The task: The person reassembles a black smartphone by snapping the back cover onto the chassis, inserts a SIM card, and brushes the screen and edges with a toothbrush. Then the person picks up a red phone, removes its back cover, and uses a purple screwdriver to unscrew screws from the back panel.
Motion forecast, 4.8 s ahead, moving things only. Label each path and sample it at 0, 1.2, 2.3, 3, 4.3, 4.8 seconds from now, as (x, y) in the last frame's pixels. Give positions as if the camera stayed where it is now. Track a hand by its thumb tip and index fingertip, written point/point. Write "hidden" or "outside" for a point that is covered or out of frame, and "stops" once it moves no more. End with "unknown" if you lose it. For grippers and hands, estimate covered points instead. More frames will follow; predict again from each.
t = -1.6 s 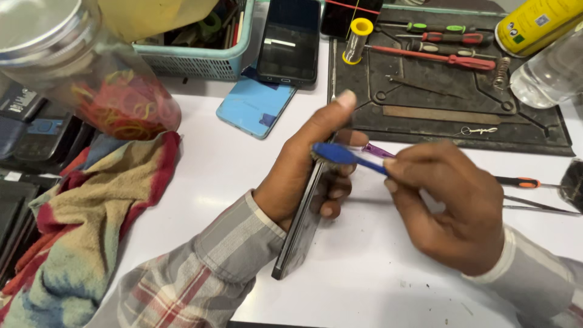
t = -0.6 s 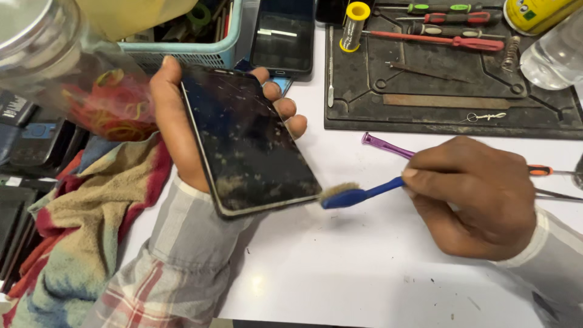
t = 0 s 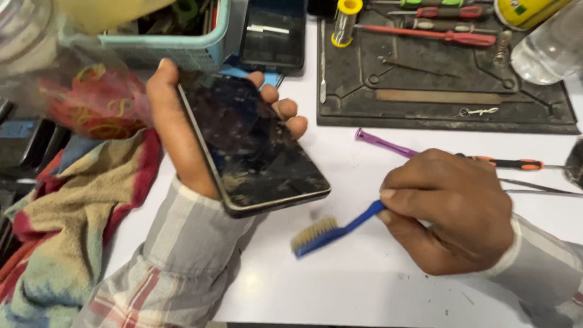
black smartphone with dirty screen: (251, 141) (320, 177) (335, 152) (338, 173) (377, 142) (379, 154)
blue toothbrush: (364, 217) (413, 123) (375, 150) (401, 124) (395, 182) (396, 167)
left hand: (158, 69)/(251, 84) (285, 86)/(325, 104) (273, 74)/(344, 85) (313, 97)/(351, 66) (378, 179)/(356, 65) (379, 200)/(366, 70)
right hand: (374, 205)/(390, 195) (413, 142)/(433, 140) (383, 164)/(397, 160) (402, 148)/(419, 147) (407, 191)/(425, 182) (406, 182)/(421, 170)

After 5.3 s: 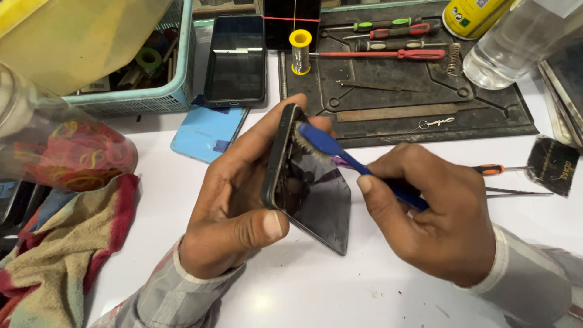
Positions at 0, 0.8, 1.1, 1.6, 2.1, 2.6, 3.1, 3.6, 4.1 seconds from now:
black smartphone with dirty screen: (308, 182) (325, 192) (328, 188) (331, 190) (331, 186) (331, 185) (323, 181) (280, 168) (237, 175)
blue toothbrush: (359, 168) (343, 182) (341, 188) (344, 189) (363, 167) (363, 170) (341, 216) (346, 168) (331, 234)
left hand: (282, 226)/(296, 99) (320, 225)/(304, 112) (331, 231)/(308, 117) (329, 233)/(314, 117) (313, 216)/(305, 109) (316, 221)/(304, 108) (310, 219)/(301, 111) (199, 154)/(248, 94) (141, 108)/(229, 76)
right hand: (365, 182)/(377, 180) (348, 200)/(357, 193) (348, 203)/(364, 197) (353, 201)/(366, 195) (367, 183)/(379, 184) (378, 187)/(388, 190) (357, 229)/(365, 224) (358, 185)/(368, 188) (349, 243)/(355, 236)

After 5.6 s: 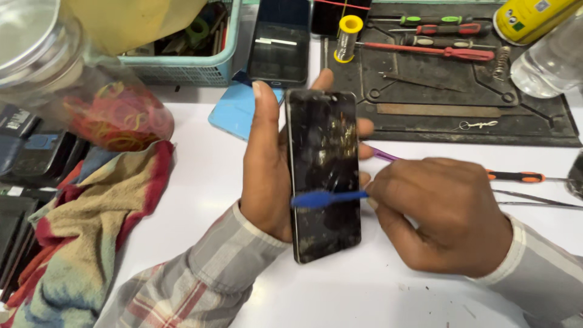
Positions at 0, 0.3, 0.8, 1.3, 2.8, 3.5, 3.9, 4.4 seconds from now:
black smartphone with dirty screen: (324, 173) (350, 196) (334, 187) (328, 183) outside outside outside outside
blue toothbrush: (357, 195) (388, 147) (402, 147) (395, 151) outside outside outside outside
left hand: (250, 87)/(330, 72) (289, 104)/(376, 100) (290, 85)/(343, 111) (286, 86)/(337, 119) (324, 118)/(321, 106) (321, 120)/(316, 105) (320, 120)/(314, 106) (326, 121)/(317, 104)
right hand: (385, 202)/(376, 195) (412, 160)/(413, 156) (423, 159)/(429, 154) (417, 164)/(420, 162) outside outside outside outside

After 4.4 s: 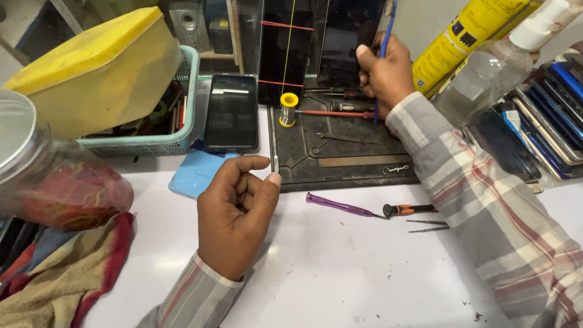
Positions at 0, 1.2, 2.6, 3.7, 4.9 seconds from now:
black smartphone with dirty screen: (351, 38) (343, 57) stops
blue toothbrush: (383, 50) (341, 186) (360, 194) stops
multicolored cloth: (62, 272) (62, 272) (62, 272) (62, 272) (131, 283)
left hand: (276, 181)/(268, 166) (266, 183)/(249, 161) (266, 176)/(249, 160) (276, 192)/(264, 181) outside/(112, 316)
right hand: (357, 49)/(363, 49) (349, 187)/(354, 166) (388, 189)/(399, 195) (386, 222)/(400, 227) (398, 207)/(407, 217)

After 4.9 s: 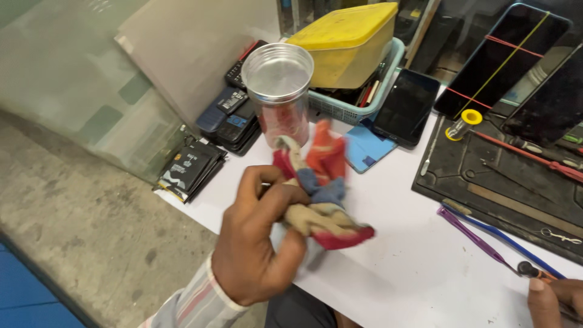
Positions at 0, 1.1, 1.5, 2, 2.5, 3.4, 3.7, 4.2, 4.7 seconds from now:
multicolored cloth: (319, 191) (241, 191) stops
red and black keypad phone: (244, 62) (244, 62) (244, 62) (255, 48) (247, 40) (435, 263) (445, 271) (439, 276) (457, 281)
left hand: (295, 228)/(297, 203) (200, 129)/(201, 109) (232, 90)/(221, 79) (247, 72)/(236, 69) (227, 54)/(224, 52) (398, 269)/(395, 263) (400, 274)/(395, 223) (395, 299)/(401, 234) (419, 292)/(404, 219)
right hand: (529, 279)/(535, 297) (529, 265)/(535, 280) (529, 264)/(536, 279) (532, 276)/(541, 290) (532, 280)/(540, 293) (543, 287)/(550, 280) (542, 282)/(545, 271) (482, 257)/(489, 249) (477, 307)/(490, 253)

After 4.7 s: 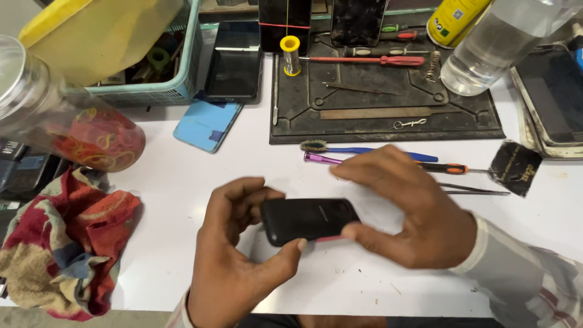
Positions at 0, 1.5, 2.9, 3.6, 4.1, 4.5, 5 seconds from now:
red and black keypad phone: (310, 221) (331, 202) (328, 200) (327, 202) (328, 206) (353, 249) (383, 261)
left hand: (299, 246)/(259, 180) (317, 206)/(305, 153) (292, 200)/(303, 176) (316, 192)/(309, 150) (317, 193)/(312, 154) (349, 217)/(360, 186) (383, 222)/(392, 204)
right hand: (352, 232)/(339, 173) (345, 239)/(336, 180) (336, 240)/(337, 184) (339, 228)/(335, 178) (342, 226)/(332, 184) (384, 206)/(375, 182) (397, 190)/(394, 187)

